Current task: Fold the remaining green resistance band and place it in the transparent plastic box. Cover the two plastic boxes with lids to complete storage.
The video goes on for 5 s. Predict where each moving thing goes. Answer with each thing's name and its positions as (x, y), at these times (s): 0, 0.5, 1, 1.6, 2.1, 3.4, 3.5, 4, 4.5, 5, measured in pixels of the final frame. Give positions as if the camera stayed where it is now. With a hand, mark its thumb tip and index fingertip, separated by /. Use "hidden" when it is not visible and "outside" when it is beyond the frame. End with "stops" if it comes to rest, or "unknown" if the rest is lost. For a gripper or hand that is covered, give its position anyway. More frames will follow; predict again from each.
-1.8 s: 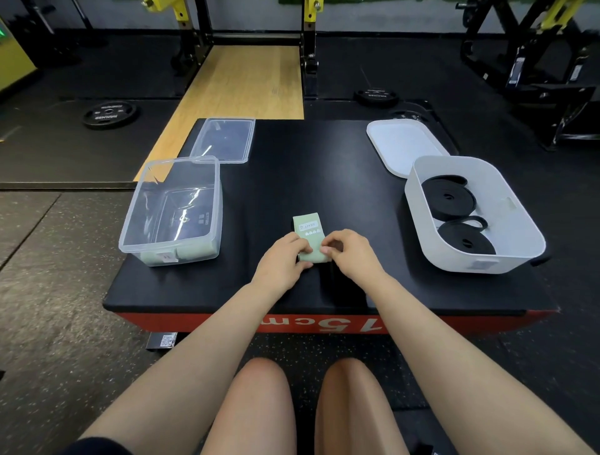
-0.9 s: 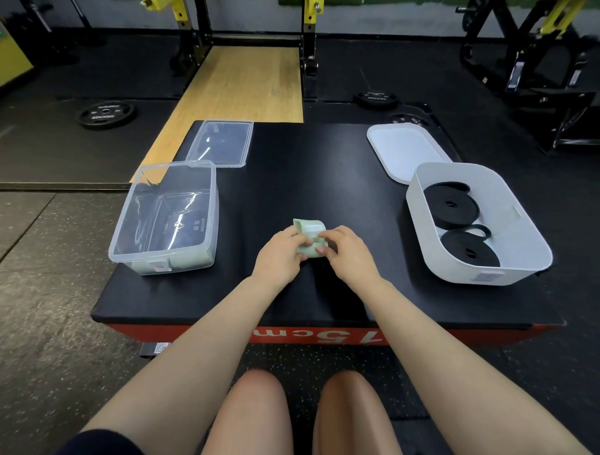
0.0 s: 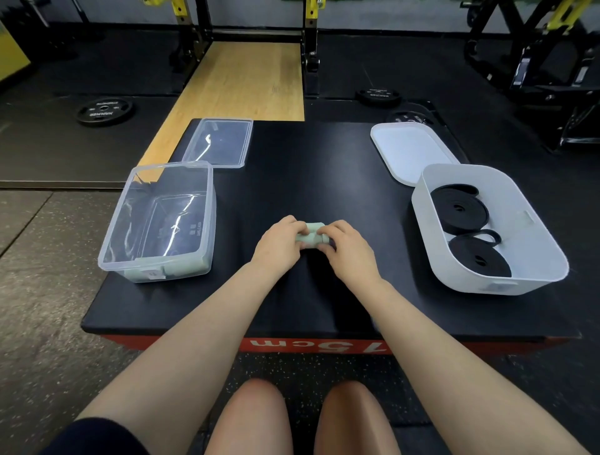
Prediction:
green resistance band: (313, 236) (310, 231) (310, 230) (303, 218) (190, 203) (161, 247) (160, 246) (160, 240) (153, 247) (153, 247)
left hand: (301, 239)/(305, 230) (310, 240)/(311, 217) (306, 238)/(306, 217) (298, 227)/(298, 213) (191, 214)/(187, 199) (150, 248)/(156, 241) (150, 247)/(155, 240) (153, 246)/(154, 234) (154, 183)/(154, 168) (173, 145)/(179, 143)
right hand: (321, 240)/(320, 229) (316, 232)/(316, 222) (317, 229)/(316, 208) (307, 224)/(305, 212) (195, 208)/(194, 196) (163, 250)/(167, 246) (161, 251)/(166, 247) (167, 242)/(171, 239) (180, 173)/(190, 160) (227, 147)/(238, 146)

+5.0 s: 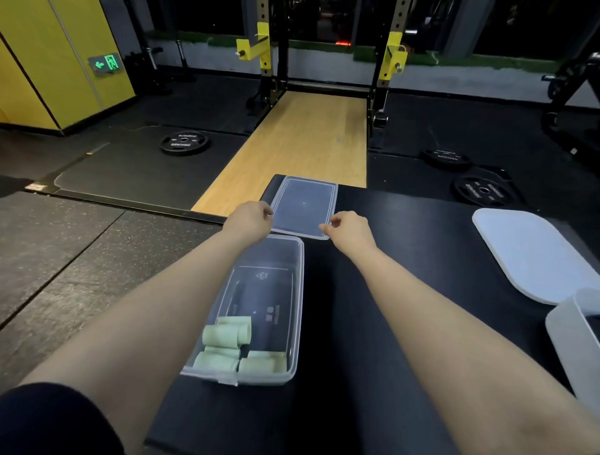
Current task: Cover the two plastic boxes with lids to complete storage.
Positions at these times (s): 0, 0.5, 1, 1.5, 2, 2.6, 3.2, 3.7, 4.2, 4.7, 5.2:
transparent plastic lid: (303, 206) (302, 207) (303, 189) (282, 191) (268, 262) (265, 270) (267, 271) (270, 268) (212, 249) stops
left hand: (267, 214)/(270, 210) (272, 218)/(269, 208) (258, 207)/(266, 193) (229, 172)/(244, 193) (209, 275)/(211, 250) (206, 285)/(210, 259) (210, 285)/(213, 260) (211, 279)/(216, 255) (353, 267)/(359, 241) (506, 267)/(500, 249) (537, 262)/(523, 252)
right hand: (322, 223)/(331, 220) (322, 219)/(329, 220) (327, 220)/(331, 210) (328, 206)/(324, 206) (298, 255)/(291, 241) (282, 279)/(298, 251) (285, 283)/(306, 256) (289, 281)/(304, 251) (411, 282)/(412, 260) (580, 283)/(572, 266) outside

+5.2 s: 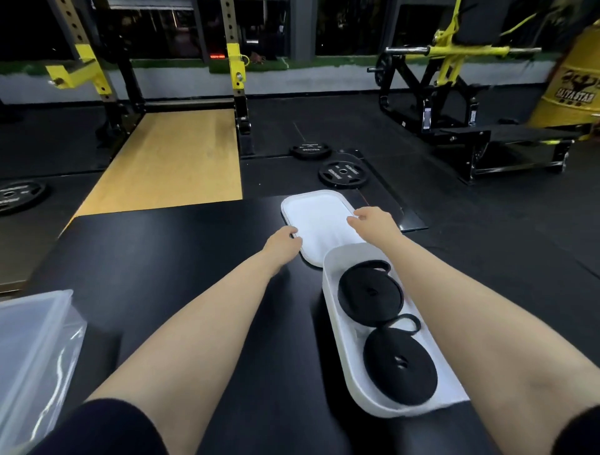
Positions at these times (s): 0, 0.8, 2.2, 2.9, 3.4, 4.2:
white plastic lid: (322, 223) (322, 218) (397, 281) (388, 306) (383, 302) (383, 306)
left hand: (299, 238)/(298, 231) (299, 239)/(302, 225) (335, 288)/(349, 297) (354, 313)/(343, 290) (351, 313)/(324, 285) (371, 332)/(360, 294)
right hand: (351, 217)/(356, 210) (374, 231)/(373, 228) (461, 294)/(443, 283) (443, 312)/(431, 300) (436, 302)/(441, 281) (408, 319)/(411, 288)

